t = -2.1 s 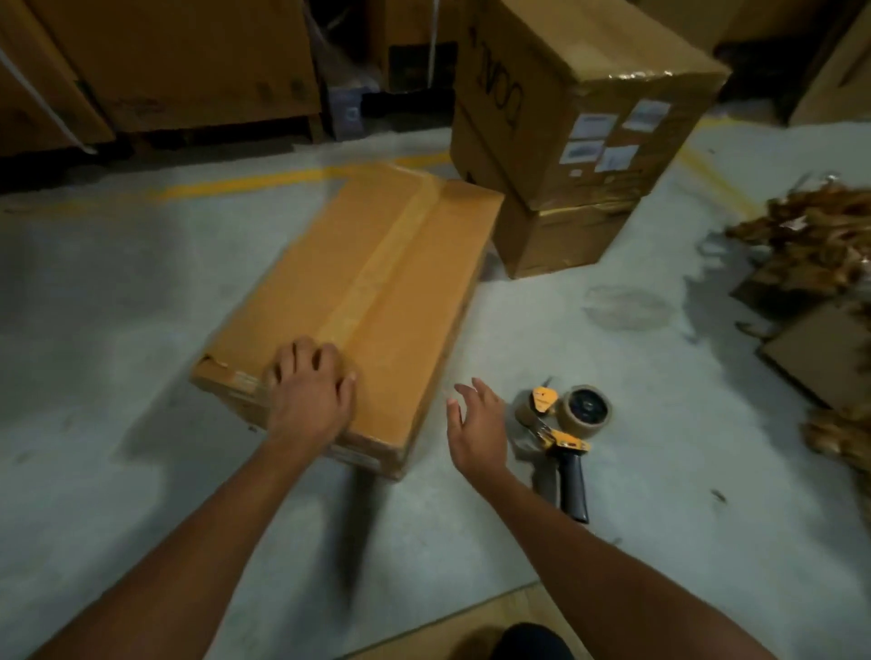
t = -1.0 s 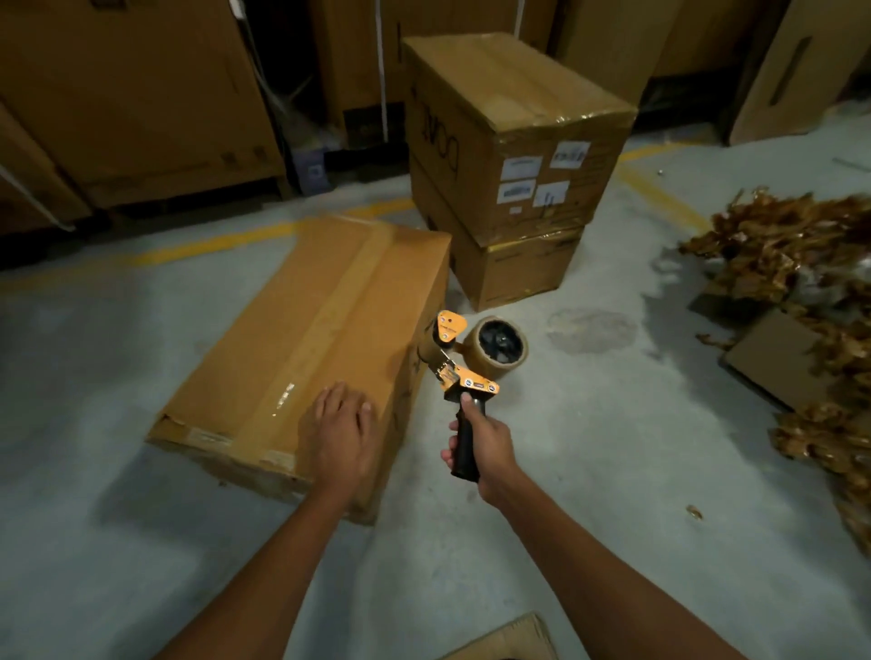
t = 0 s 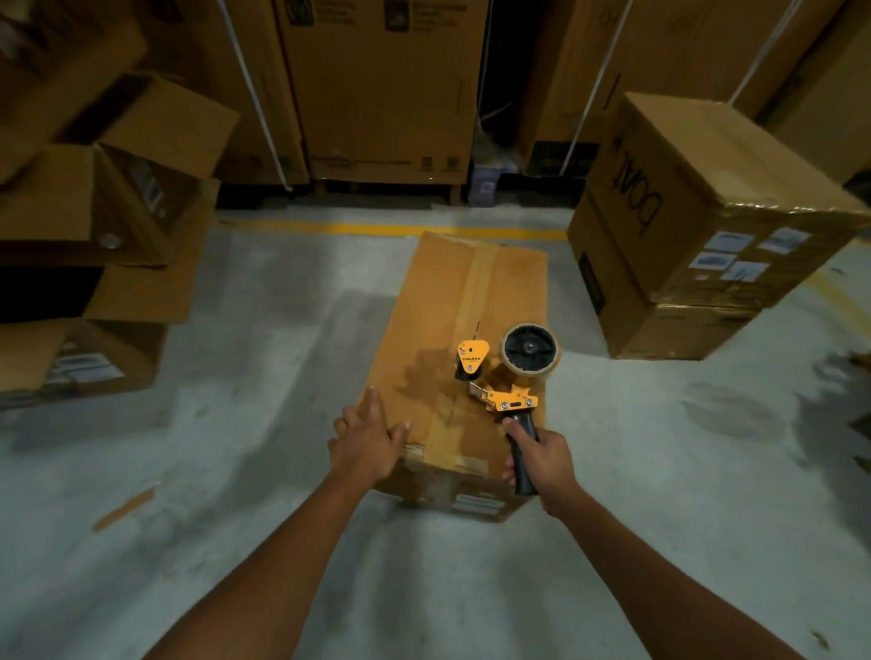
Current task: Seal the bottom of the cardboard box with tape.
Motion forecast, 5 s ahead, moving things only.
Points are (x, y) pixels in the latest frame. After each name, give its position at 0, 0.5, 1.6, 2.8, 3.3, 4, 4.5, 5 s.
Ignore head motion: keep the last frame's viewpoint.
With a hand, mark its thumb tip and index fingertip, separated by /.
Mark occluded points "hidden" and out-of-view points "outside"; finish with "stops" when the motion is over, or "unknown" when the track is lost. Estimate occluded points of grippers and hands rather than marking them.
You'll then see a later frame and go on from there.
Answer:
yellow and black tape dispenser: (509, 391) (506, 494) (497, 513) (402, 449) (401, 449) (406, 449) (423, 454) (454, 458)
left hand: (404, 421)/(369, 391) (378, 418)/(425, 460) (382, 478)/(389, 473) (325, 455)/(330, 449) (324, 453)/(334, 444) (348, 452)/(351, 434) (358, 488)/(362, 443) (398, 472)/(402, 439)
right hand: (506, 422)/(509, 448) (511, 491)/(522, 511) (526, 502)/(536, 516) (443, 471)/(445, 468) (439, 470)/(449, 468) (452, 470)/(461, 465) (469, 469)/(481, 468) (490, 470)/(505, 468)

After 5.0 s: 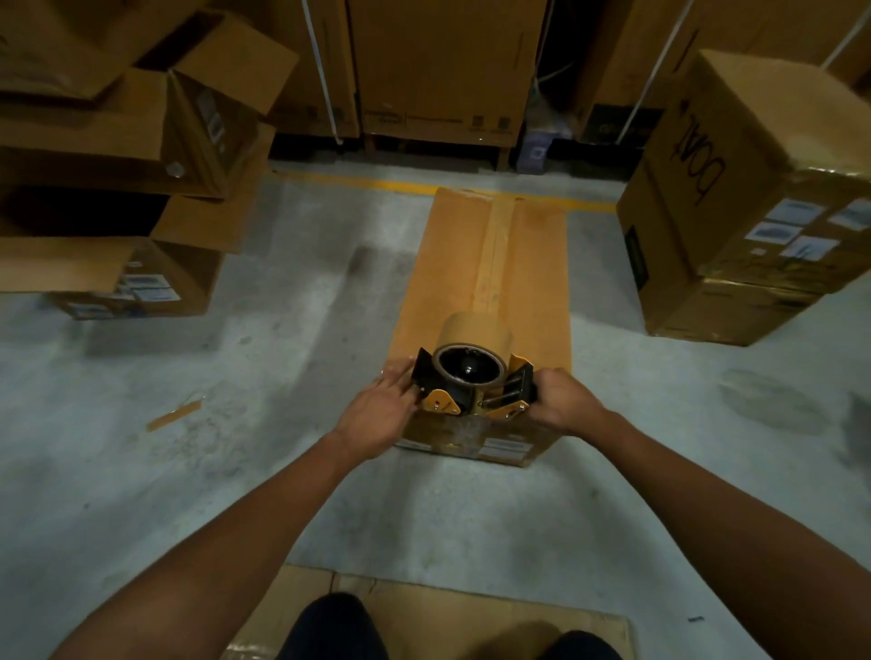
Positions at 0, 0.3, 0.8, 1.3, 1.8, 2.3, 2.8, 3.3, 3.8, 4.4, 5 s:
yellow and black tape dispenser: (472, 381) (472, 383) (499, 386) (533, 394) (533, 396) (562, 406) (577, 410) (577, 406) (566, 403) (562, 400) (582, 425)
left hand: (418, 401)/(426, 374) (434, 410)/(421, 394) (418, 402)/(424, 365) (359, 389)/(398, 348) (469, 425)/(475, 380) (507, 429)/(508, 382) (532, 439)/(527, 401) (529, 439)/(522, 401) (528, 443)/(529, 404) (523, 448)/(520, 408) (518, 456)/(533, 396)
right hand: (506, 408)/(522, 409) (505, 410)/(520, 408) (536, 415)/(554, 416) (568, 424)/(590, 424) (576, 424)/(589, 422) (611, 435)/(629, 436) (616, 442)/(638, 446) (613, 442)/(633, 446) (636, 432)/(644, 424) (639, 419)/(645, 416) (654, 443)/(660, 438)

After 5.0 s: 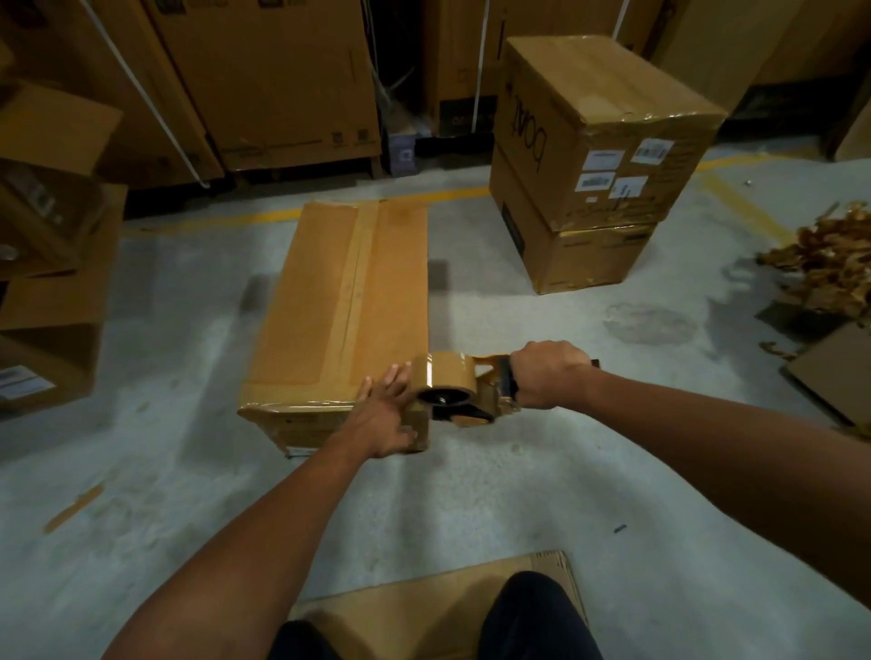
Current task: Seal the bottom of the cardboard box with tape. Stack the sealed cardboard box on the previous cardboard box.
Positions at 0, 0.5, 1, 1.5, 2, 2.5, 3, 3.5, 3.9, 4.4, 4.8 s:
taped brown cardboard box: (344, 324) (344, 324) (344, 324) (344, 324) (344, 324) (344, 324) (344, 324) (344, 324) (356, 308) (443, 193) (480, 38)
yellow and black tape dispenser: (465, 389) (510, 377) (504, 404) (518, 402) stops
left hand: (417, 435)/(420, 377) (431, 375)/(430, 357) (429, 385)/(420, 352) (442, 385)/(425, 359) (367, 406)/(361, 378) (350, 403)/(314, 339) (330, 400)/(291, 351) (302, 401)/(248, 356) (284, 328)/(276, 327) (325, 88)/(328, 99) outside
right hand: (517, 385)/(523, 380) (516, 405)/(525, 413) (489, 436)/(490, 434) (478, 381)/(484, 378) (381, 404)/(380, 376) (350, 410)/(372, 369) (358, 404)/(366, 354) (384, 367)/(420, 344) (412, 318)/(424, 314) (547, 58)/(550, 61) outside

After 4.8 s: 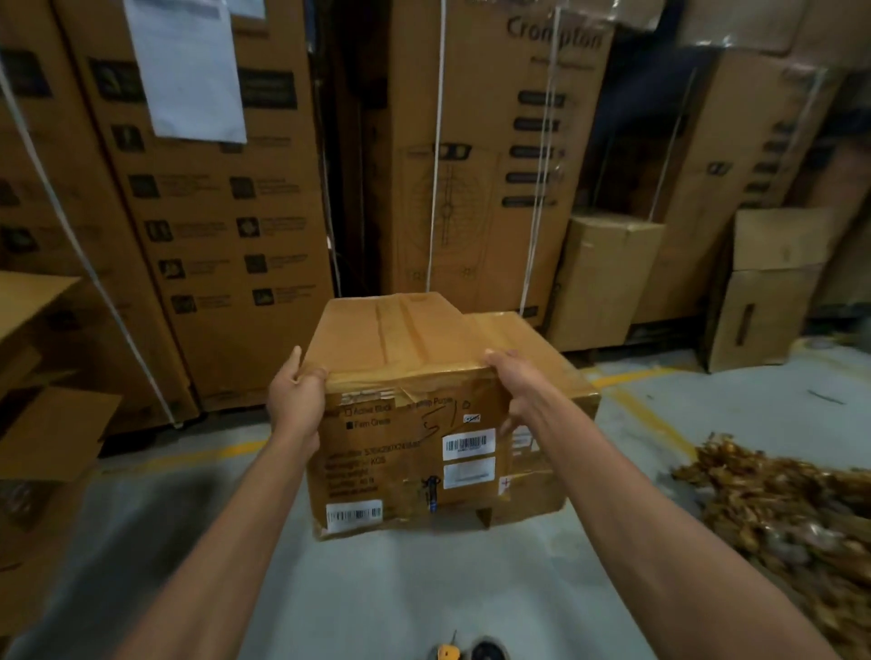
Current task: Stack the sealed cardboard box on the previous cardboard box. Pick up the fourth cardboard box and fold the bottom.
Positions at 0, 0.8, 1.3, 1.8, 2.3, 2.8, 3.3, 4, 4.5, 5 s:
taped brown cardboard box: (408, 412) (533, 329) (542, 330) (539, 326) (542, 324) (529, 350) stops
open brown cardboard box: (24, 333) (24, 333) (24, 333) (24, 333) (24, 333) (24, 333) (24, 333) (24, 333) (24, 333) outside
left hand: (319, 366)/(298, 349) (488, 314)/(485, 301) (513, 313)/(514, 302) (518, 310)/(515, 302) (525, 309)/(517, 301) (518, 331)/(508, 300) (410, 464)/(405, 408) outside outside outside
right hand: (483, 351)/(497, 353) (600, 310)/(620, 309) (607, 310)/(615, 306) (600, 311)/(605, 304) (594, 317)/(613, 305) (546, 328)/(574, 311) (498, 451)/(522, 403) outside outside outside

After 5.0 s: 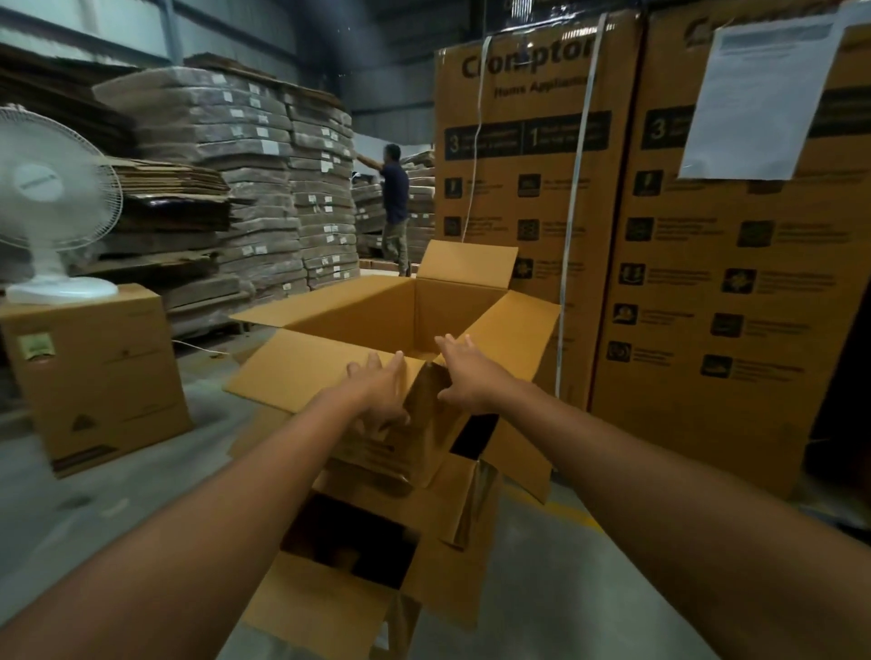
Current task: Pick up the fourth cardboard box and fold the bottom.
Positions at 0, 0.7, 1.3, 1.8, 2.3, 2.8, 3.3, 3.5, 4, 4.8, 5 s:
open brown cardboard box: (401, 361) (405, 377) (535, 499) outside outside outside outside outside outside outside outside
left hand: (409, 414)/(400, 347) (449, 451)/(426, 381) (480, 504)/(432, 504) outside outside outside outside outside outside outside outside
right hand: (440, 393)/(437, 334) (431, 417)/(435, 404) outside/(697, 596) unknown

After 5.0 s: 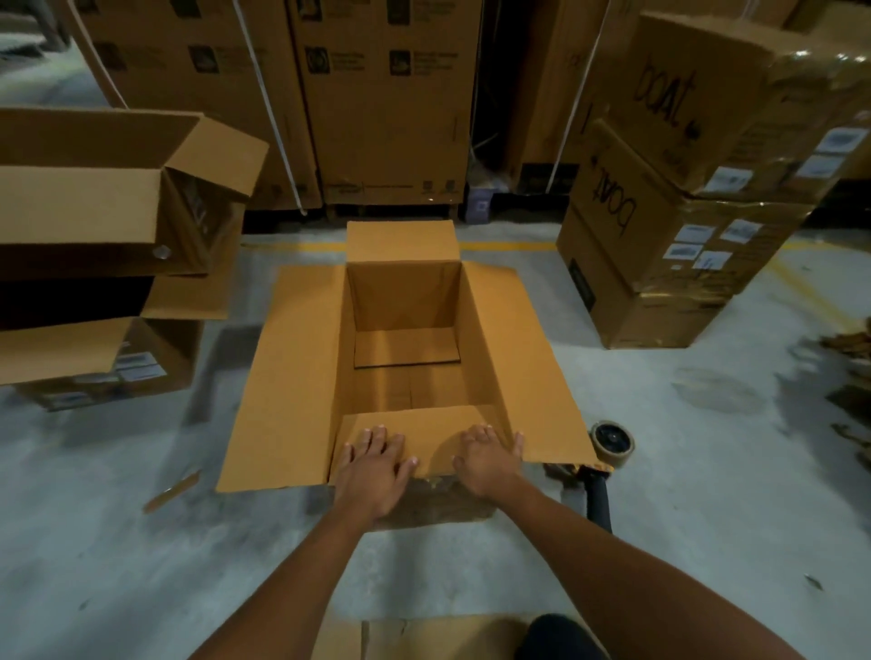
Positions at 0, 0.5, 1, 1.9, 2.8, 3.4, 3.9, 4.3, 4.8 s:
open brown cardboard box: (408, 374) (393, 375) (393, 375) (403, 379) (421, 392) (434, 389) (428, 392) (421, 393) (420, 393)
left hand: (412, 454)/(398, 428) (401, 339)/(385, 332) (366, 253)/(358, 253) (358, 267)/(358, 270) (302, 389)/(264, 387) (382, 370)/(386, 358) (427, 397)/(409, 373) (443, 393)/(420, 366) (441, 387)/(422, 373)
right hand: (455, 453)/(465, 433) (469, 356)/(462, 333) (453, 281)/(452, 263) (466, 255)/(455, 257) (369, 414)/(355, 389) (393, 409)/(389, 413) (471, 397)/(463, 399) (519, 391)/(535, 393) (567, 366)/(571, 358)

